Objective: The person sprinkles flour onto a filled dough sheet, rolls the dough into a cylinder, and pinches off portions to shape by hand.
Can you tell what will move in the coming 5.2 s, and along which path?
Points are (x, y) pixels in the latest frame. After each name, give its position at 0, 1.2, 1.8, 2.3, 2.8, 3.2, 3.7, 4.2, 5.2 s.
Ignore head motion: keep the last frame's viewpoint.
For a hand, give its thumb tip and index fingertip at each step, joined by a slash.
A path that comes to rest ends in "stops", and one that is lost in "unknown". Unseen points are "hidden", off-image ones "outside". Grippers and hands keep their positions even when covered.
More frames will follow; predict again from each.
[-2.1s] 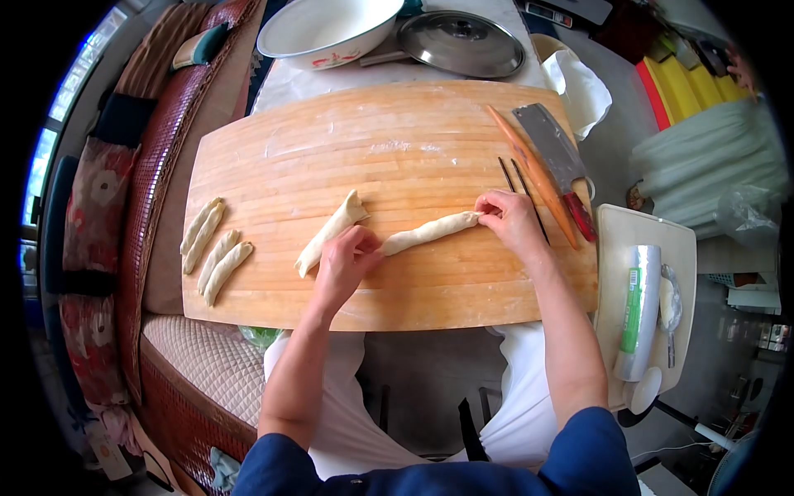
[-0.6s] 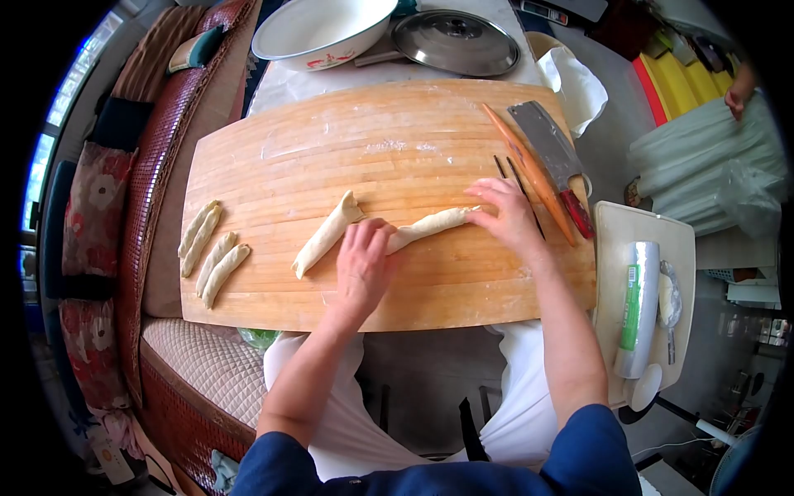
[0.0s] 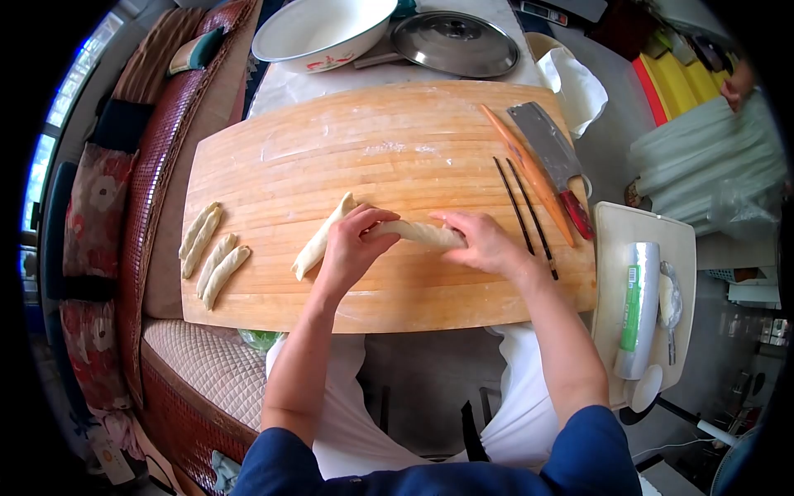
twisted dough piece: (416, 232) (373, 237) (386, 230) (387, 251) (392, 235) (397, 240) (397, 246) (409, 235) (401, 232)
left hand: (394, 237)/(394, 221) (329, 195)/(353, 198) (344, 193)/(379, 188) (352, 206)/(369, 187) (378, 197)/(396, 183) (392, 207)/(412, 204) (395, 204)/(422, 214) (394, 215)/(403, 202) (387, 210)/(400, 206)
right hand: (444, 258)/(436, 225) (400, 260)/(390, 226) (393, 252)/(391, 234) (409, 241)/(386, 262) (396, 256)/(402, 248) (399, 256)/(408, 241) (406, 253)/(414, 241) (420, 229)/(413, 234) (418, 231)/(422, 207)

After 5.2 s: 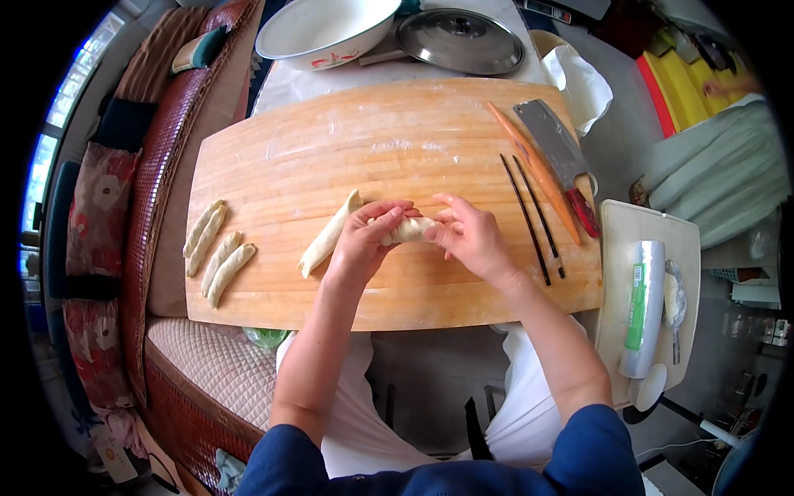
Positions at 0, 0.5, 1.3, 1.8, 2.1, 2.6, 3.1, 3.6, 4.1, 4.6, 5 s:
twisted dough piece: (408, 229) (405, 233) (405, 231) (406, 234) (405, 242) (427, 242) (420, 244) (425, 256) (424, 247) (405, 205) (392, 174)
left hand: (394, 208)/(407, 204) (395, 207)/(409, 213) (392, 206)/(403, 212) (394, 208)/(405, 215) (397, 214)/(407, 221) (417, 216)/(426, 223) (403, 212)/(430, 212) (407, 217)/(435, 211) (404, 216)/(437, 211) (415, 223)/(442, 213) (382, 145)/(391, 143)
right hand: (426, 228)/(430, 204) (432, 239)/(424, 218) (437, 218)/(430, 226) (432, 235)/(427, 227) (429, 241)/(421, 231) (444, 200)/(421, 201) (428, 227)/(413, 208) (422, 228)/(409, 203) (430, 225)/(410, 196) (402, 261)/(398, 209) (506, 181)/(480, 157)

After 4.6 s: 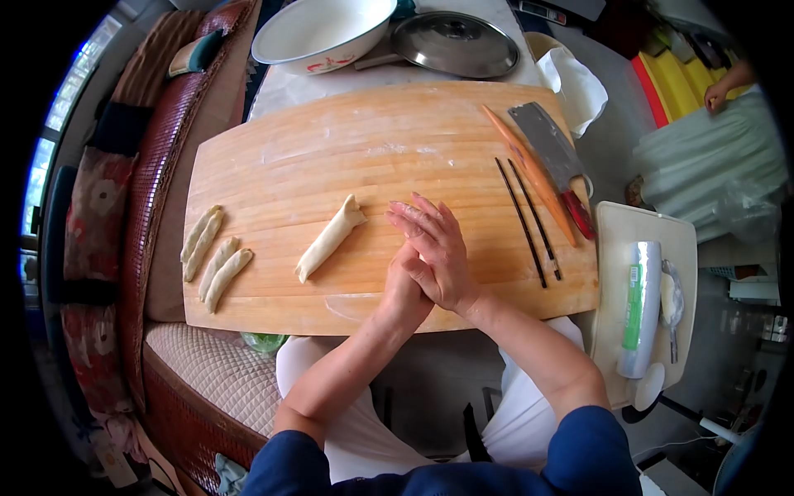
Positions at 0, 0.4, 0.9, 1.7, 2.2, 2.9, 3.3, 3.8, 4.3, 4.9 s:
twisted dough piece: (401, 209) (387, 179) (390, 163) (393, 145) (297, 117) (301, 140) (311, 143) (314, 138) hidden hidden
left hand: (411, 228)/(438, 217) (377, 150)/(386, 148) (404, 126)/(393, 108) (397, 133)/(381, 116) (300, 121)/(296, 111) (310, 141)/(298, 127) (324, 144)/(302, 124) (328, 139)/(311, 125) (414, 117)/(408, 107) (411, 122)/(396, 105)
right hand: (398, 266)/(394, 214) (500, 185)/(474, 161) (497, 202)/(482, 182) (473, 215)/(463, 202) (465, 218)/(456, 206) (453, 221)/(446, 210) (443, 224)/(436, 213) (449, 226)/(442, 214) (456, 227)/(448, 215) (460, 226)/(452, 216)

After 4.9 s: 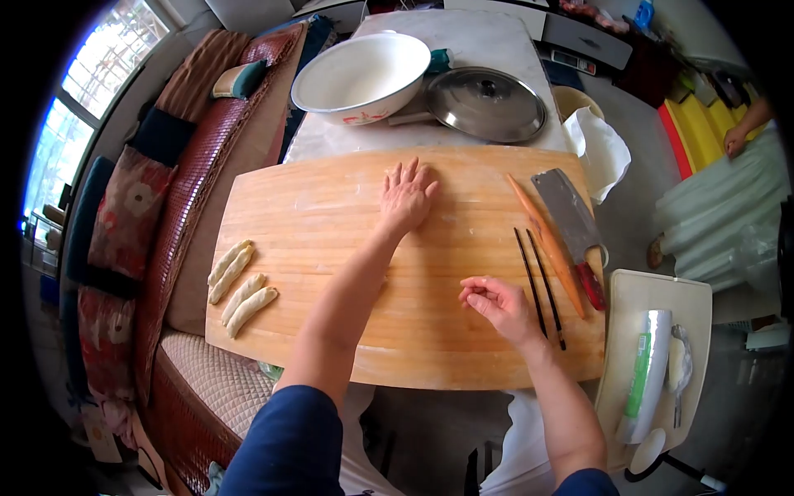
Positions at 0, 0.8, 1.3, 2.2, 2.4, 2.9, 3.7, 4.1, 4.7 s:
twisted dough piece: hidden (416, 216) (478, 166) hidden hidden hidden hidden (395, 224) (395, 224)
thick rolled dough piece: (356, 287) (356, 287) (356, 287) (356, 287) (356, 287) (356, 287) (356, 287) (356, 287) (387, 301)
left hand: (436, 187)/(424, 168) (419, 208)/(402, 194) (488, 175)/(481, 158) (300, 183)/(295, 169) (312, 185)/(303, 171) (277, 193)/(265, 181) (291, 193)/(279, 182) (382, 215)/(378, 189) (400, 309)/(399, 287)
right hand: (470, 297)/(464, 286) (479, 295)/(475, 281) (499, 292)/(494, 277) (465, 295)/(461, 283) (466, 292)/(462, 281) (464, 293)/(459, 282) (469, 295)/(464, 285) (470, 294)/(465, 284) (433, 319)/(435, 283)

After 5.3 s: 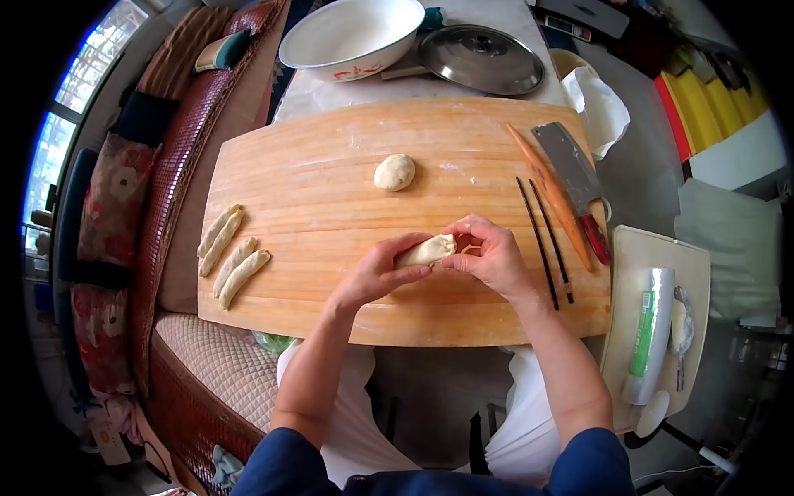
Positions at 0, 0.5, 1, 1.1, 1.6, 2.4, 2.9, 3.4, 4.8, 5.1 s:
thick rolled dough piece: (416, 255) (407, 253) (407, 252) (403, 253) (407, 263) (423, 284) (431, 253) (439, 251) (444, 262) (446, 261)
left hand: (432, 272)/(433, 241) (426, 267)/(428, 236) (426, 261)/(431, 242) (420, 252)/(428, 243) (426, 253)/(437, 254) (428, 244)/(447, 250) (409, 265)/(416, 227) (422, 243)/(426, 230) (409, 244)/(406, 233) (412, 244)/(410, 217)
right hand: (445, 259)/(445, 236) (449, 248)/(445, 235) (450, 246)/(444, 233) (454, 245)/(449, 226) (457, 245)/(452, 238) (438, 286)/(431, 238) (449, 264)/(429, 257) (442, 253)/(427, 246) (451, 257)/(424, 245) (458, 250)/(430, 244)

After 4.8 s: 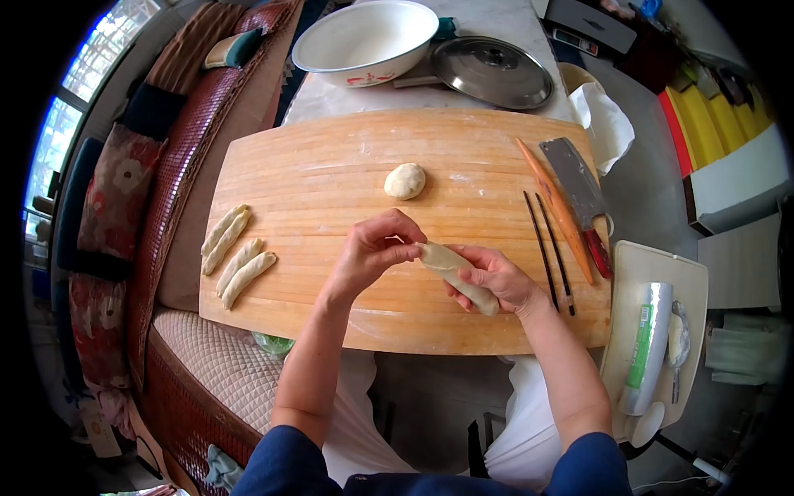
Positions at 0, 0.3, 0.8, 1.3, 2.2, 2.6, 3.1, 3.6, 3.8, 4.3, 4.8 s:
thick rolled dough piece: (458, 273) (459, 271) (447, 270) (424, 261) (419, 262) (414, 265) (413, 256) (418, 248) (410, 258) (401, 250) (397, 248)
left hand: (421, 254)/(419, 243) (424, 253)/(424, 227) (425, 249)/(436, 212) (413, 223)/(395, 203) (399, 209)/(398, 202) (365, 196)/(392, 178) (373, 205)/(382, 206) (366, 201)/(391, 197) (374, 207)/(388, 208) (359, 206)/(374, 208) (349, 194)/(371, 189)
right hand: (462, 267)/(435, 254) (469, 261)/(440, 254) (460, 273)/(435, 263) (428, 280)/(436, 254) (424, 285)/(433, 262) (442, 262)/(413, 285) (425, 281)/(439, 253) (442, 254)/(422, 273) (431, 263)/(420, 271) (418, 276)/(427, 239) (432, 261)/(403, 278)

